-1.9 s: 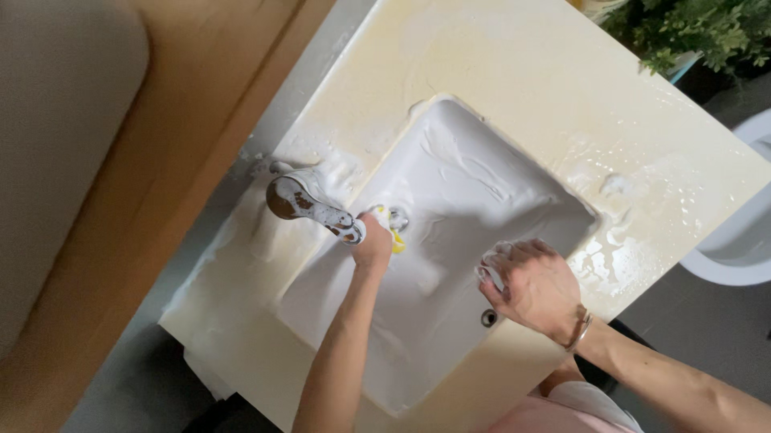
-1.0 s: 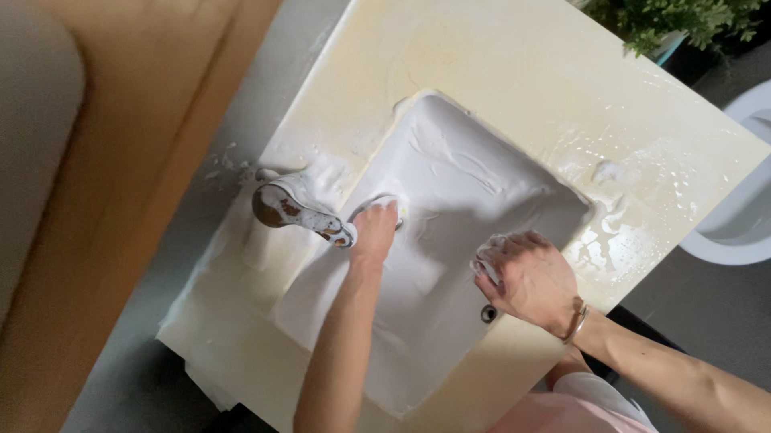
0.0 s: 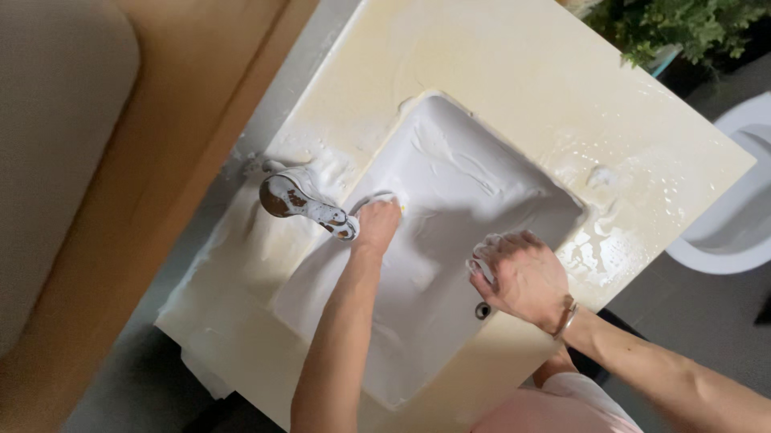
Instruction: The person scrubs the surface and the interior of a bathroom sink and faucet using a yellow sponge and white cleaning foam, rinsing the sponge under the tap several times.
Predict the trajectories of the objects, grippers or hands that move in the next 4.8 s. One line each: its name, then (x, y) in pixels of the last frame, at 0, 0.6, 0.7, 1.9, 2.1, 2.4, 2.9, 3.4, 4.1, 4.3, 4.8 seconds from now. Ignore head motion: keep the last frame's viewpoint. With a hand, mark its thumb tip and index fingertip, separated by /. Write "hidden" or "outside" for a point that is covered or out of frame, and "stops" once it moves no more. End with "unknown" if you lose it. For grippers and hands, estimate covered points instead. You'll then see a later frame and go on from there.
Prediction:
yellow sponge: (396, 207) (382, 235) (390, 242) (401, 184) (407, 171) (411, 176) (418, 186) (406, 173) (431, 222) (421, 213) (396, 193)
chrome faucet lever handle: (304, 203) (304, 203) (304, 203) (304, 203) (304, 203) (304, 203) (304, 203) (304, 203) (305, 176) (314, 171) (318, 174)
left hand: (384, 211)/(387, 212) (375, 237)/(373, 238) (385, 245)/(383, 247) (393, 303)/(384, 287) (404, 294)/(398, 282) (412, 283)/(407, 273) (409, 286)/(405, 275) (405, 291)/(404, 281) (327, 178)/(345, 180) (330, 175)/(352, 176) (345, 211)/(363, 209)
right hand: (474, 273)/(482, 256) (475, 269)/(482, 256) (471, 263)/(476, 248) (402, 182)/(406, 172) (407, 170)/(414, 159) (408, 177)/(413, 163) (406, 180)/(414, 168) (400, 173)/(413, 160) (398, 192)/(394, 193) (393, 187)/(389, 187) (397, 183)/(395, 186)

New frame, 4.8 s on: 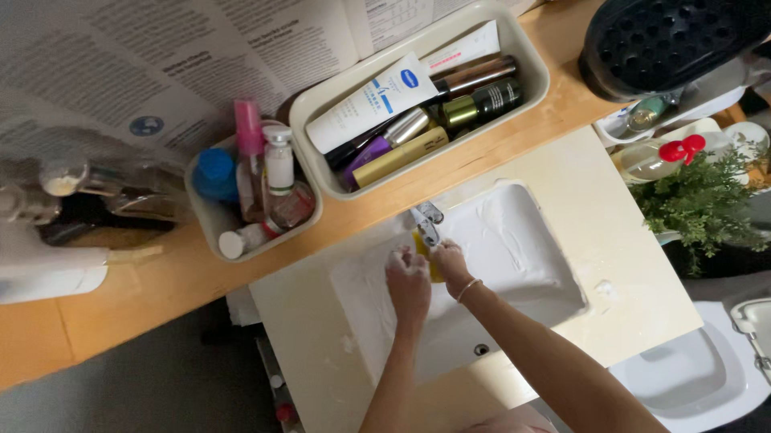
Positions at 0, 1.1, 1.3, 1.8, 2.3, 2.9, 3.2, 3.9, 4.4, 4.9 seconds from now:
yellow sponge: (428, 256) (419, 265) (411, 260) (422, 268) (406, 276) (429, 247) (421, 264) (413, 259) (407, 255) (437, 246)
left hand: (413, 245)/(419, 250) (403, 252)/(401, 249) (398, 255)/(402, 251) (406, 250)/(406, 250) (415, 210)/(434, 218) (413, 246)/(408, 241) (406, 246)/(412, 245) (429, 240)/(440, 242) (388, 242)/(400, 241) (398, 239)/(403, 236)
right hand: (432, 250)/(429, 251) (421, 251)/(414, 252) (409, 256)/(411, 258) (415, 253)/(409, 256) (412, 248)/(402, 250) (434, 235)/(410, 242) (425, 251)/(409, 252) (428, 243)/(421, 248) (406, 245)/(398, 242) (449, 229)/(429, 228)

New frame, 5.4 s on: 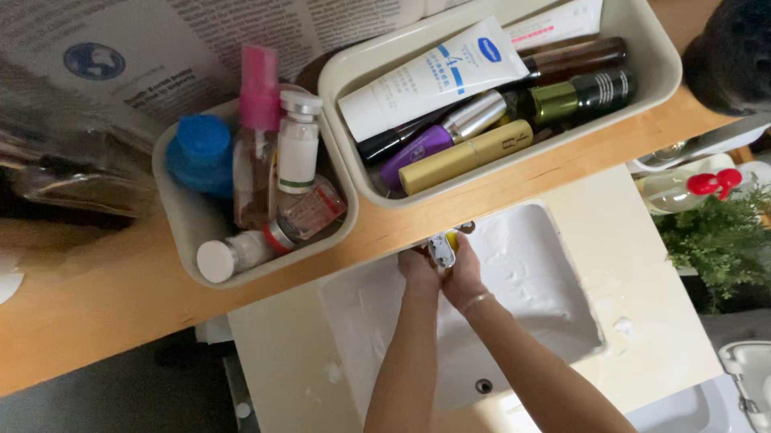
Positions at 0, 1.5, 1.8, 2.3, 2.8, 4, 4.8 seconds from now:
yellow sponge: (449, 244) (423, 197) (417, 203) (500, 341) (510, 339) (574, 380) (568, 378)
white soap bar: hidden (316, 244) (316, 244) hidden hidden (454, 280) (461, 275)
left hand: (409, 237)/(422, 228) (412, 324)/(420, 318) (420, 304)/(428, 298) (442, 245)/(444, 248) (432, 265)/(439, 268) (458, 266)/(457, 264) (469, 276)/(463, 263)
right hand: (436, 242)/(438, 233) (422, 143)/(419, 168) (418, 171)/(420, 200) (513, 309)/(486, 315) (519, 309)/(493, 318) (607, 351)/(561, 343) (604, 348)/(553, 344)

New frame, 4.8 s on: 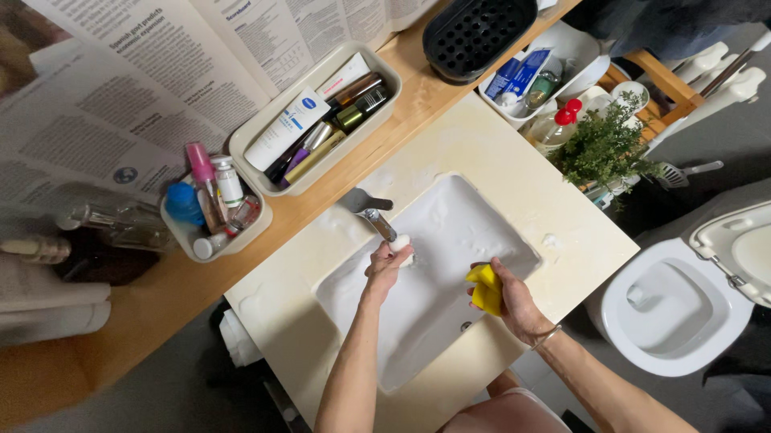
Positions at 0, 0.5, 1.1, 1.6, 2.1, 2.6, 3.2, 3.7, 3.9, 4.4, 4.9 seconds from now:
yellow sponge: (485, 289) (483, 288) (453, 280) (456, 283) (465, 284) (455, 282) (462, 264) (417, 259) (397, 252) stops
white soap bar: (401, 249) (394, 254) (398, 255) (391, 254) (403, 241) (445, 135) (431, 9) (445, 44) stops
left hand: (410, 249)/(406, 243) (403, 256)/(399, 256) (408, 260)/(405, 251) (402, 262)/(391, 252) (419, 250)/(412, 241) (471, 151)/(446, 142) (432, 34)/(417, 4) (406, 265)/(402, 257) (384, 258)/(379, 255) (387, 235)/(385, 232) (373, 239)/(385, 237)
right hand: (497, 258)/(471, 270) (494, 256)/(468, 269) (462, 248)/(440, 262) (460, 249)/(440, 266) (468, 253)/(448, 270) (456, 250)/(437, 267) (466, 232)/(444, 248) (421, 228)/(400, 248) (401, 230)/(385, 246) (391, 236)/(381, 243) (384, 256)/(382, 257)

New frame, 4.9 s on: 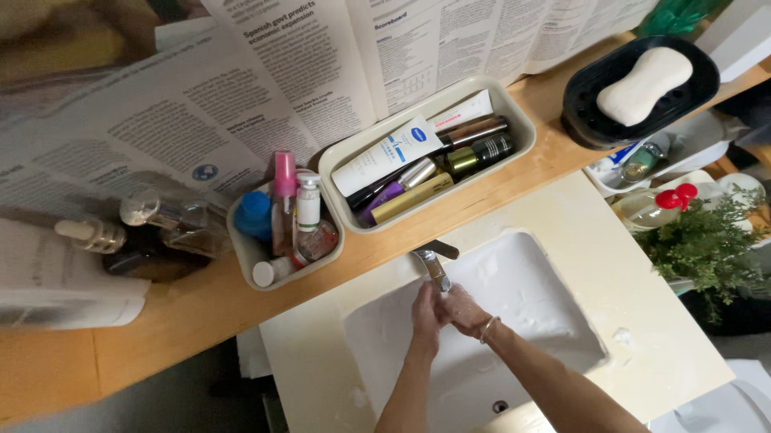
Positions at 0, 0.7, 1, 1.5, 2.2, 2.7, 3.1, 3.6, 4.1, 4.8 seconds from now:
yellow sponge: (452, 305) (452, 304) (450, 305) (436, 253) (464, 306) (477, 333) (426, 309) (433, 280) (464, 302) (461, 298)
left hand: (427, 284)/(440, 284) (430, 285)/(440, 277) (435, 292)/(431, 279) (429, 326)/(427, 316) (430, 284)/(435, 277) (447, 275)/(448, 274) (424, 322)/(413, 300) (436, 349)/(437, 328) (451, 322)/(445, 306) (450, 302)/(455, 292)
right hand: (433, 305)/(430, 305) (456, 282)/(437, 289) (459, 286)/(440, 289) (440, 224)/(428, 243) (395, 206)/(396, 207) (486, 309)/(471, 314) (435, 300)/(422, 301) (446, 266)/(425, 264) (475, 287)/(458, 281) (437, 216)/(429, 216)

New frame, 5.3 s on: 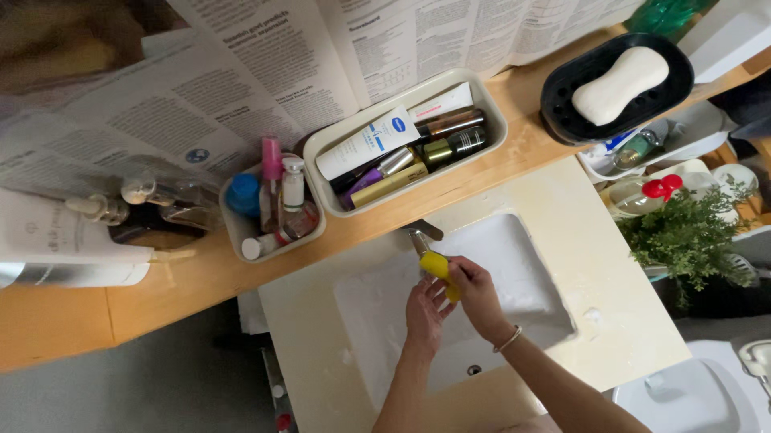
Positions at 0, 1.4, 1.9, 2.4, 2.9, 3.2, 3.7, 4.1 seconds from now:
yellow sponge: (440, 273) hidden (396, 277) (416, 285) (423, 280) (451, 237) (352, 233) (387, 207)
left hand: (425, 285)/(437, 276) (388, 213)/(389, 206) (391, 285)/(393, 265) (409, 286)/(407, 277) (405, 299)/(396, 287) (402, 313)/(397, 300) (413, 287)/(416, 284) (412, 303)/(415, 296)
right hand: (451, 268)/(441, 268) (408, 241)/(399, 253) (409, 244)/(403, 257) (446, 241)/(438, 255) (434, 275)/(431, 272) (458, 230)/(450, 225) (365, 208)/(355, 226) (398, 190)/(385, 185)

